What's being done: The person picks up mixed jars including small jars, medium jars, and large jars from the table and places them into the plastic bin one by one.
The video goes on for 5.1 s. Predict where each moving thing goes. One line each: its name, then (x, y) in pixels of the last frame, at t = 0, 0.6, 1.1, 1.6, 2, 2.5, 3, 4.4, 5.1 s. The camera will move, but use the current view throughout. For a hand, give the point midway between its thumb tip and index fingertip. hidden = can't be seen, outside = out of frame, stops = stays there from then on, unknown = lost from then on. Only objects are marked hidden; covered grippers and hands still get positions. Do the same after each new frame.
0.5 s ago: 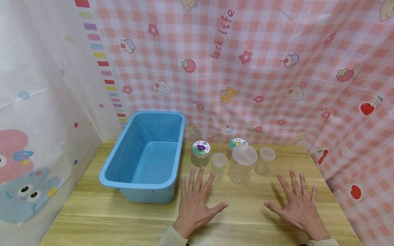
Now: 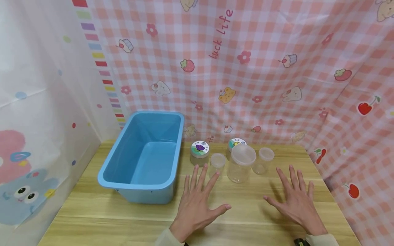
small clear plastic jar: (263, 161) (263, 161) (263, 161) (263, 161) (263, 161) (263, 160) (265, 160) (273, 142) (244, 140)
left hand: (222, 185) (213, 179) (197, 173) (178, 174) (169, 182) stops
right hand: (267, 178) (268, 167) (268, 160) (269, 155) (264, 156) (262, 156) (264, 156) (271, 139) (243, 137)

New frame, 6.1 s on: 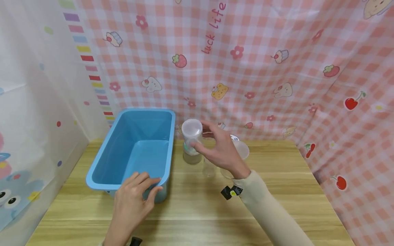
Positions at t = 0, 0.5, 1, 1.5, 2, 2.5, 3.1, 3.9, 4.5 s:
small clear plastic jar: (193, 135) (174, 132) (152, 138) (150, 173) stops
right hand: (192, 132) (173, 130) (154, 137) (156, 143) (171, 145) (186, 142) (209, 137) (233, 139) (239, 143)

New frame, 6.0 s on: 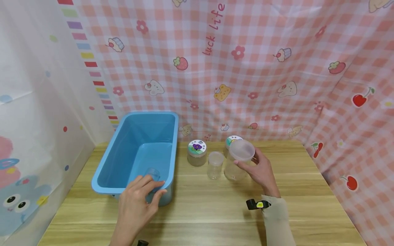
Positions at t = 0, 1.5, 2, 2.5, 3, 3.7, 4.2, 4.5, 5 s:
large clear plastic jar: (238, 160) (238, 147) (228, 144) (214, 140) (201, 136) (181, 132) (164, 133) (157, 137) (152, 146)
right hand: (238, 152) (236, 143) (226, 141) (211, 136) (197, 132) (178, 130) (162, 132) (155, 135) (149, 144)

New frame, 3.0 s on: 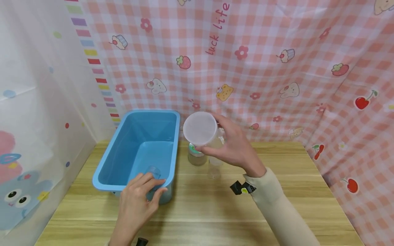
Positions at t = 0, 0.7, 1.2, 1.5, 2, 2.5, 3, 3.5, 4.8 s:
large clear plastic jar: (204, 135) (184, 131) (167, 132) (159, 135) (154, 144) (155, 154) stops
right hand: (199, 131) (180, 129) (164, 130) (157, 133) (151, 142) (154, 144) (164, 136) (181, 133) (212, 138)

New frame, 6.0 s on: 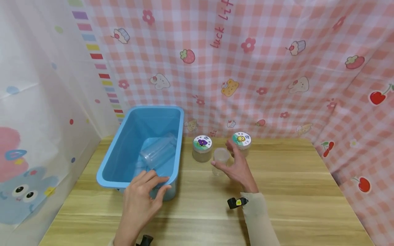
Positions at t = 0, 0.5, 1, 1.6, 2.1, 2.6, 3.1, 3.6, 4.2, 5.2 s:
small clear plastic jar: (220, 161) (219, 162) (219, 163) (213, 164) (205, 164) (204, 155) (198, 143) (190, 128) (170, 125) (164, 170)
right hand: (218, 149) (215, 154) (214, 155) (209, 155) (200, 155) (198, 148) (193, 137) (182, 125) (163, 127) (163, 132)

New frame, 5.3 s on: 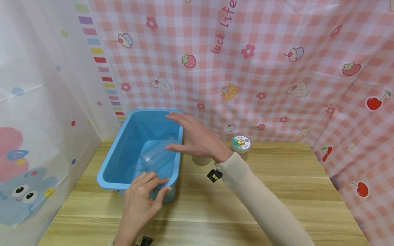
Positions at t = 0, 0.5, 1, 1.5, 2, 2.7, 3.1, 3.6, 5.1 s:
jar with purple grape lid: (201, 157) (201, 157) (201, 157) (201, 157) (201, 157) (201, 157) (204, 151) (202, 153) (203, 148)
right hand: (167, 133) (181, 129) (193, 129) (201, 132) (205, 137) (203, 144) (203, 147) (203, 147) (202, 143)

